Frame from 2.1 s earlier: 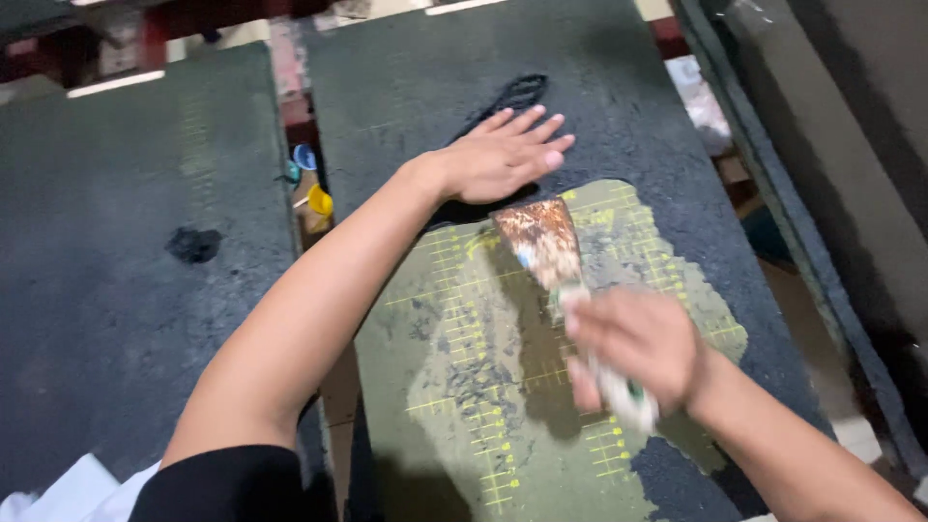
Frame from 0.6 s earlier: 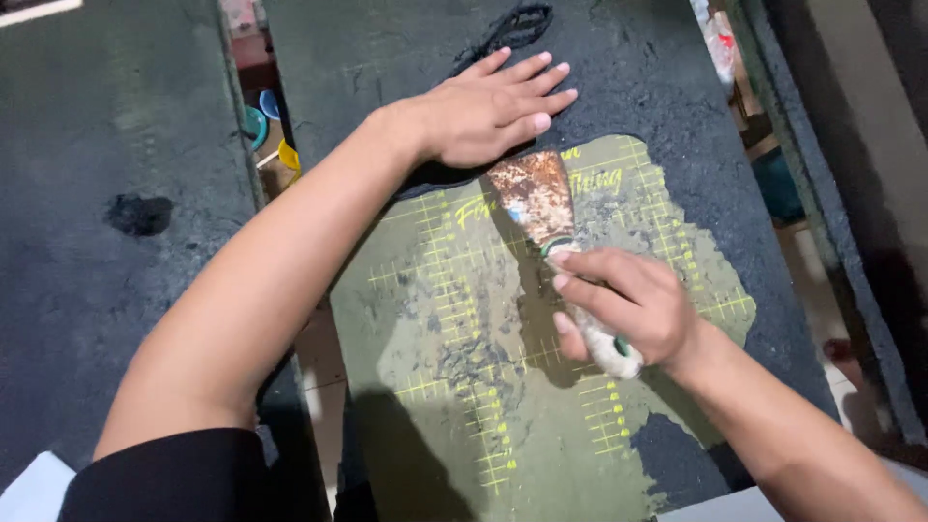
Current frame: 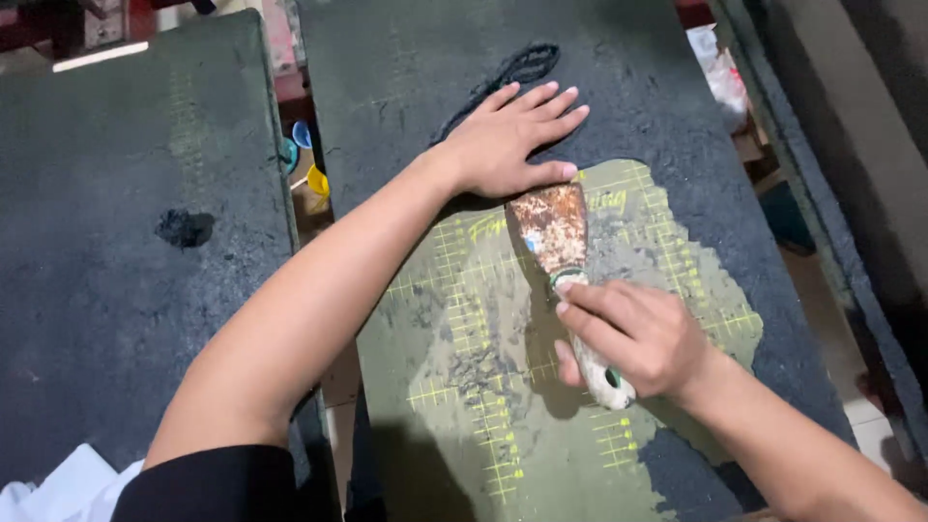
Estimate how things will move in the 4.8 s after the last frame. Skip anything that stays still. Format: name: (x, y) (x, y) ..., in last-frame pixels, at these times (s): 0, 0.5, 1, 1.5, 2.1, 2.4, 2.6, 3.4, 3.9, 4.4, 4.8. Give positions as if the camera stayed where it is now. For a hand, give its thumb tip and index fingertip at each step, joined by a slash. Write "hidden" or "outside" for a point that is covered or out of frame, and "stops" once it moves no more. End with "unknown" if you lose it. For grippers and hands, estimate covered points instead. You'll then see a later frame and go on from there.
rusty putty knife with white handle: (567, 277) (562, 277) (560, 275) (563, 273) (565, 268) (562, 271) (562, 274) (561, 266) (572, 312) (487, 305) (468, 299)
left hand: (573, 176)/(586, 109) (571, 172)/(581, 123) (565, 167)/(582, 117) (570, 153)/(583, 118) (571, 167)/(584, 119) (570, 180)/(585, 119) (569, 175)/(586, 120) (565, 157)/(586, 126) (514, 180)/(522, 132) (491, 210)/(510, 150) (490, 200)/(512, 150)
right hand: (558, 351)/(565, 314) (545, 359)/(555, 314) (548, 342)/(557, 308) (547, 339)/(553, 303) (553, 328)/(557, 310) (562, 328)/(559, 316) (555, 329)/(556, 318) (546, 341)/(564, 315) (562, 418)/(570, 370) (470, 381)/(480, 350) (459, 368)/(465, 343)

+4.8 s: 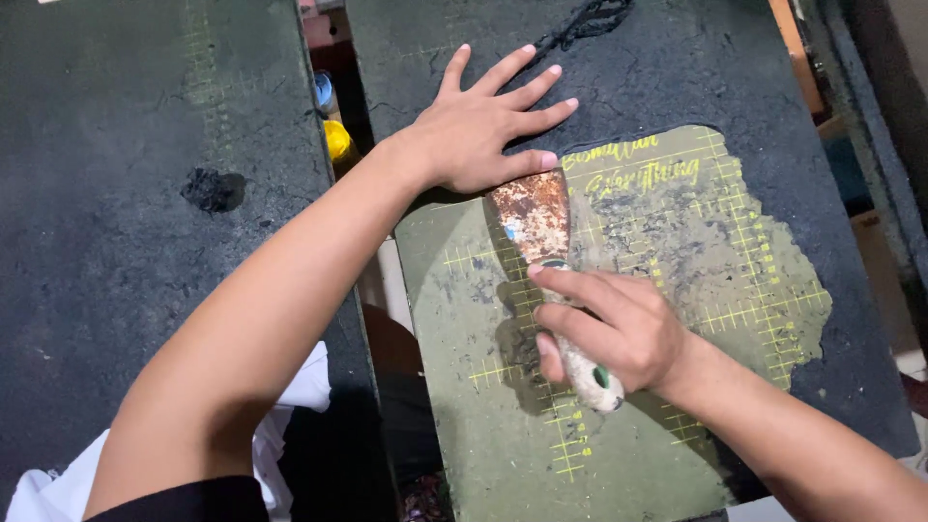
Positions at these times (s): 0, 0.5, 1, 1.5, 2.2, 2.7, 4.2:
rusty putty knife with white handle: (548, 267) (549, 262) (545, 260) (559, 288) (558, 261) (552, 259) (546, 259)
left hand: (555, 161)/(576, 106) (551, 151)/(574, 106) (537, 72)/(563, 60) (551, 157)/(534, 48) (553, 158)/(540, 46) (550, 149)/(540, 44) (570, 139)/(545, 37)
right hand: (540, 340)/(542, 314) (535, 335)/(547, 317) (530, 352)/(547, 325) (540, 377)/(552, 332) (546, 329)/(549, 305) (528, 335)/(546, 310) (532, 335)/(541, 311)

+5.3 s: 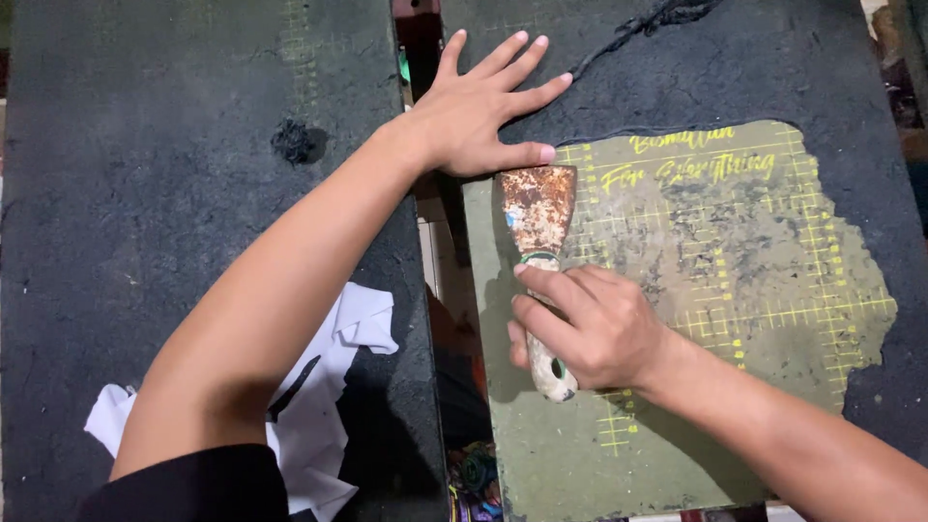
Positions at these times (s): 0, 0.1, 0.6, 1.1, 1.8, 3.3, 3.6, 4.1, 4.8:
left hand: (552, 156)/(569, 80) (553, 153)/(570, 80) (550, 141)/(569, 81) (551, 160)/(565, 74) (550, 145)/(571, 85) (543, 61)/(561, 55) (482, 8)/(541, 15) outside/(453, 99) (467, 177)/(451, 97)
right hand: (506, 332)/(524, 306) (504, 330)/(523, 306) (502, 320)/(522, 303) (493, 349)/(520, 327) (503, 320)/(518, 303) (497, 351)/(522, 320) (500, 337)/(523, 306) (509, 310)/(522, 297) (510, 345)/(522, 308)

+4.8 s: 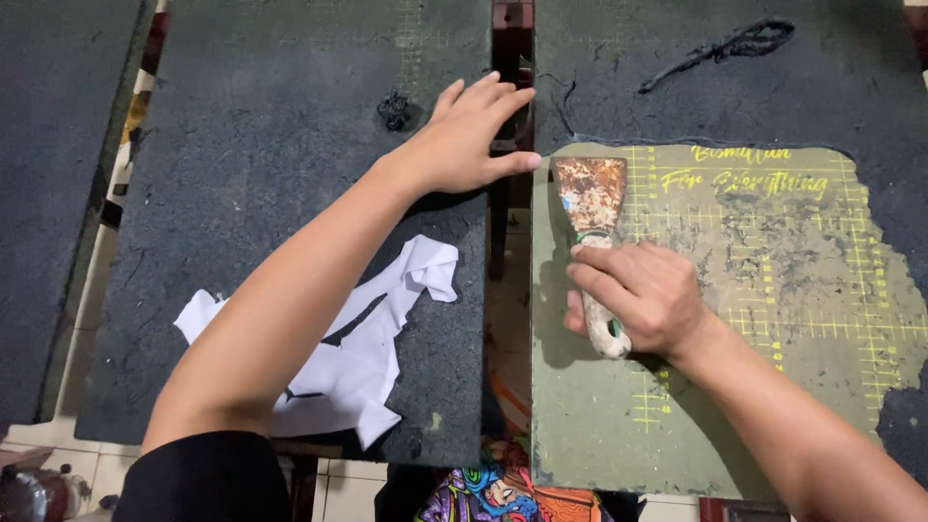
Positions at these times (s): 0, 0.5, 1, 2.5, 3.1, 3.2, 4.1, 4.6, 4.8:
rusty putty knife with white handle: (594, 241) (579, 235) (564, 231) (557, 210) (551, 200) (553, 204) (560, 200) (565, 204) (568, 193)
left hand: (539, 161)/(534, 92) (543, 237)/(562, 218) (548, 228)/(559, 217) (542, 207)/(553, 201) (537, 200)/(547, 196) (540, 200)/(545, 199) (546, 198)/(557, 191) (549, 200)/(564, 193) (550, 194)/(565, 187)
right hand: (563, 302)/(577, 273) (550, 298)/(561, 271) (536, 286)/(545, 266) (532, 239)/(539, 242) (535, 230)/(537, 237) (537, 241)/(537, 243) (538, 228)/(544, 236) (542, 240)/(546, 238) (544, 219)/(548, 224)

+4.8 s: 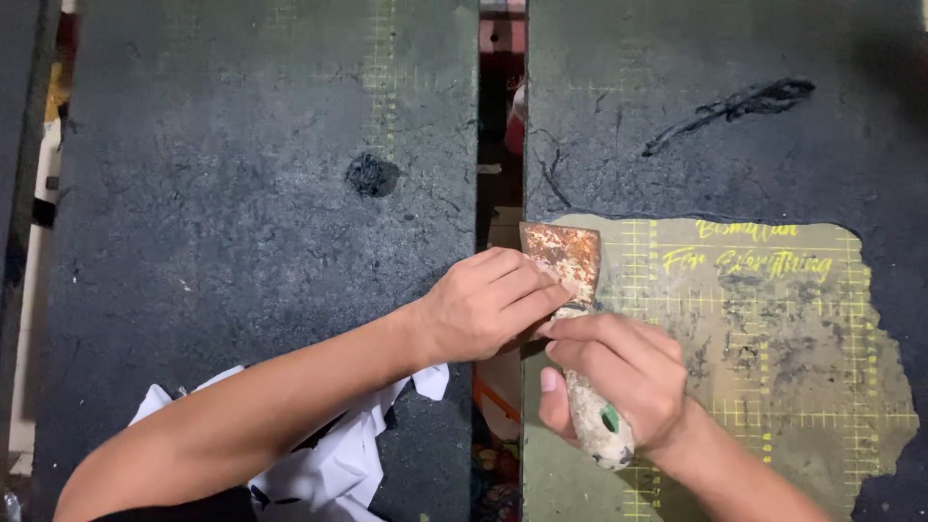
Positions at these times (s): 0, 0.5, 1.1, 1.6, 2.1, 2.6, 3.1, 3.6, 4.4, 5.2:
rusty putty knife with white handle: (574, 315) (574, 315) (583, 313) (588, 321) (587, 308) (587, 332) (580, 308) (576, 318) (566, 318) (575, 320)
left hand: (553, 308)/(568, 291) (557, 304)/(569, 289) (565, 310)/(577, 291) (562, 311)/(578, 293) (568, 304)/(578, 289) (568, 319)/(580, 304) (568, 313)/(571, 280) (554, 322)/(565, 295) (536, 293)/(554, 283) (546, 297)/(562, 282)
right hand: (549, 364)/(552, 357) (551, 366)/(557, 357) (563, 367)/(564, 355) (556, 384)/(562, 364) (568, 361)/(569, 351) (562, 392)/(564, 374) (558, 356)/(562, 352) (540, 387)/(555, 368) (519, 399)/(541, 399) (534, 396)/(560, 406)

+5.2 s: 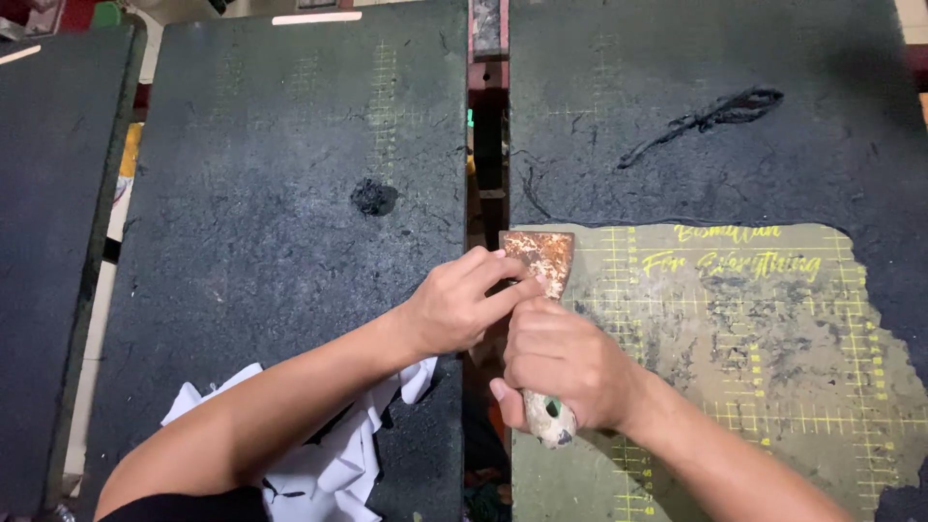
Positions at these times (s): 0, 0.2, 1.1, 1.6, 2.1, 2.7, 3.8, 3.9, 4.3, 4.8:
rusty putty knife with white handle: (539, 313) (539, 308) (535, 322) (537, 306) (554, 360) (629, 340) (654, 370) (652, 365) (640, 338) (638, 342)
left hand: (519, 297)/(535, 284) (516, 292)/(532, 283) (514, 308)/(532, 291) (516, 291)/(533, 276) (491, 323)/(540, 281) (533, 222)/(534, 184) (499, 210)/(486, 218) (506, 221)/(488, 230) (508, 217)/(499, 225) (510, 214)/(498, 216)
right hand: (492, 374)/(520, 387) (490, 365)/(519, 378) (484, 393)/(509, 394) (487, 377)/(511, 376) (497, 472)/(529, 436) (567, 462)/(590, 401) (579, 439)/(578, 401) (577, 433)/(577, 389) (581, 402)/(584, 345) (611, 372)/(584, 351)

